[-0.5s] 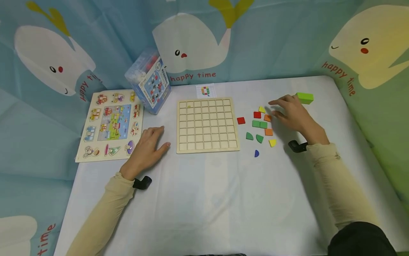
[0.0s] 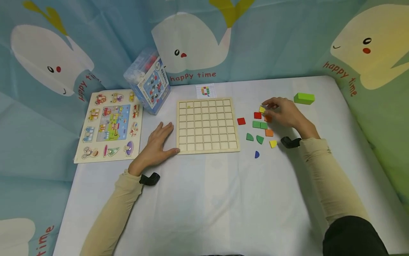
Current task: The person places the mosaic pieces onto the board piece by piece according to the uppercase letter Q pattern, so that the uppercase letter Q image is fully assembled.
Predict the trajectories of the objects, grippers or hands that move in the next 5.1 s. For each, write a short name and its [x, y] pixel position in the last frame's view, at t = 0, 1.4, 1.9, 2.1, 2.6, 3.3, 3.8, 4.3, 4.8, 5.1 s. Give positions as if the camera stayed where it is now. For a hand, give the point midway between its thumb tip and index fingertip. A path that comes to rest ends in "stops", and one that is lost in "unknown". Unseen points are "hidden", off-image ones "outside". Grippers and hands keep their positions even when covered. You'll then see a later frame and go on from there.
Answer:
yellow quarter-circle mosaic piece: [262, 110] [261, 109] [260, 109] [260, 109] [261, 108] [261, 106] [256, 106] [244, 103] [226, 103] [216, 102]
right hand: [272, 110] [269, 110] [268, 109] [267, 109] [268, 109] [268, 104] [265, 104] [253, 101] [235, 101] [226, 101]

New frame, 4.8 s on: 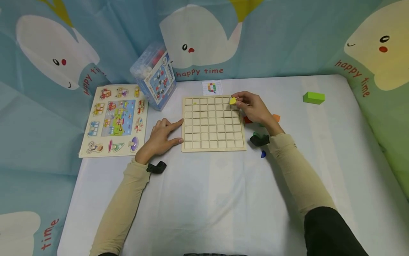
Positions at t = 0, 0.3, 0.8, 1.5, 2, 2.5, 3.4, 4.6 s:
yellow quarter-circle mosaic piece: [233, 101] [223, 100] [211, 102] [204, 107] stops
right hand: [242, 99] [233, 99] [221, 101] [214, 105] [214, 106] [215, 107] [217, 105] [259, 120]

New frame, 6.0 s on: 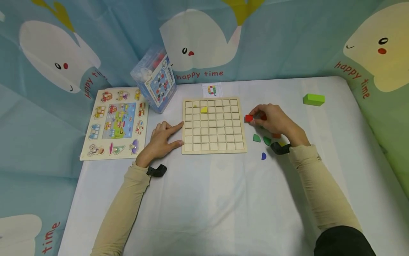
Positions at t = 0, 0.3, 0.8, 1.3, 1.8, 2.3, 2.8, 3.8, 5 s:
red square mosaic piece: [249, 118] [249, 114] [243, 109] [234, 106] [226, 103] [219, 105] [215, 105] [211, 109] [212, 109]
right hand: [260, 120] [260, 114] [254, 108] [245, 105] [237, 103] [230, 104] [225, 105] [222, 109] [247, 110]

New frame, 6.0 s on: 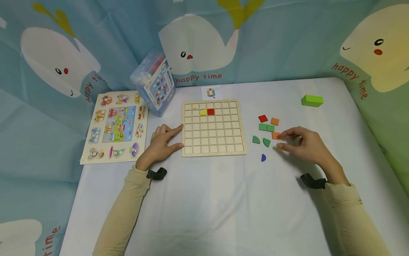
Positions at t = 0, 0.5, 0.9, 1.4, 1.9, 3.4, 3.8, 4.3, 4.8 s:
yellow quarter-circle mosaic piece: [280, 148] [280, 148] [280, 145] [279, 144] [279, 141] [241, 110] [232, 108] [225, 105] [219, 108]
right hand: [288, 142] [291, 150] [291, 149] [287, 146] [287, 142] [248, 111] [240, 108] [231, 105] [227, 108]

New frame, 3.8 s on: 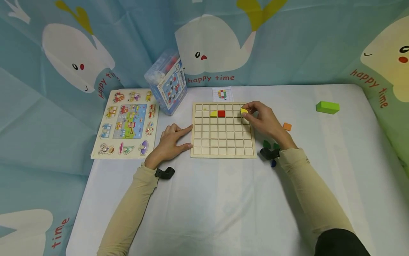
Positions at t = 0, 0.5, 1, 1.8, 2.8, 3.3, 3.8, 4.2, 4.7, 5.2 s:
yellow quarter-circle mosaic piece: [244, 111] [236, 107] [230, 110] [229, 112] stops
right hand: [251, 112] [243, 108] [238, 111] [236, 114] [237, 114] [237, 114] [258, 111] [278, 117] [287, 128] [287, 134]

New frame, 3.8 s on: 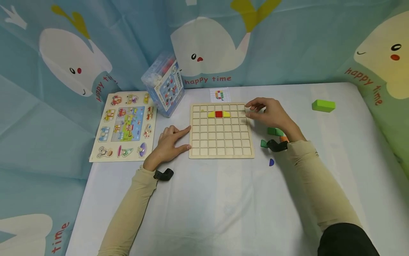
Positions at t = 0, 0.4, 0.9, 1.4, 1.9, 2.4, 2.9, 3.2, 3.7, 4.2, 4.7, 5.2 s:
green square mosaic piece: [271, 131] [271, 131] [271, 131] [271, 131] [270, 131] [268, 127] [263, 124] [257, 121] [242, 118] [233, 120] [229, 120] [227, 120]
right hand: [255, 111] [275, 116] [284, 127] [284, 133] [281, 133] [280, 129] [273, 124] [268, 120] [253, 117] [244, 118] [240, 118] [238, 120]

